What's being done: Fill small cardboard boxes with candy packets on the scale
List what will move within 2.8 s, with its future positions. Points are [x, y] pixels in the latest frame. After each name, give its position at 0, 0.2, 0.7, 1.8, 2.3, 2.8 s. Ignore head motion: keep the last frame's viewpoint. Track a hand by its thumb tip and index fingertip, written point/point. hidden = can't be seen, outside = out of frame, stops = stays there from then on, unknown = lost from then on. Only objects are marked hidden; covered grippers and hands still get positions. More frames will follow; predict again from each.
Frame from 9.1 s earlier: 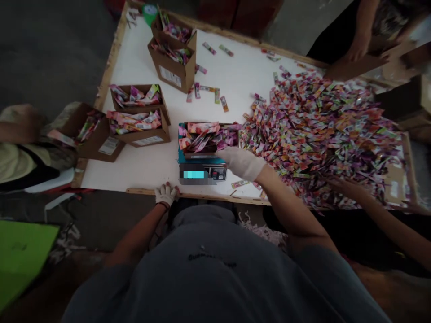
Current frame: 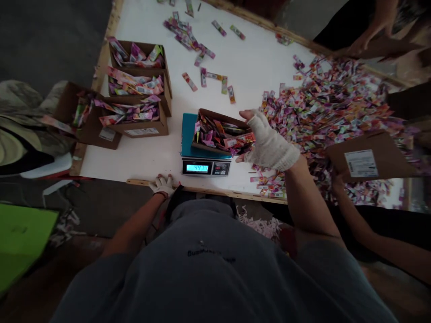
handful of candy packets: hidden hidden [235, 127] hidden [265, 142] hidden
right hand: [233, 160]/[234, 114] [221, 155]/[216, 117] [247, 122]/[234, 120] unknown

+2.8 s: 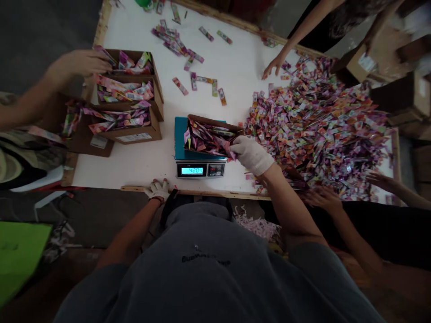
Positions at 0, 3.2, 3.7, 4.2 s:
small cardboard box of candy packets: [213, 138] hidden hidden [128, 145]
small cardboard box with white label: [283, 178] [292, 176] [284, 164] hidden
right hand: [232, 152]/[227, 154] [292, 151]/[292, 141] [271, 173]/[267, 173] unknown

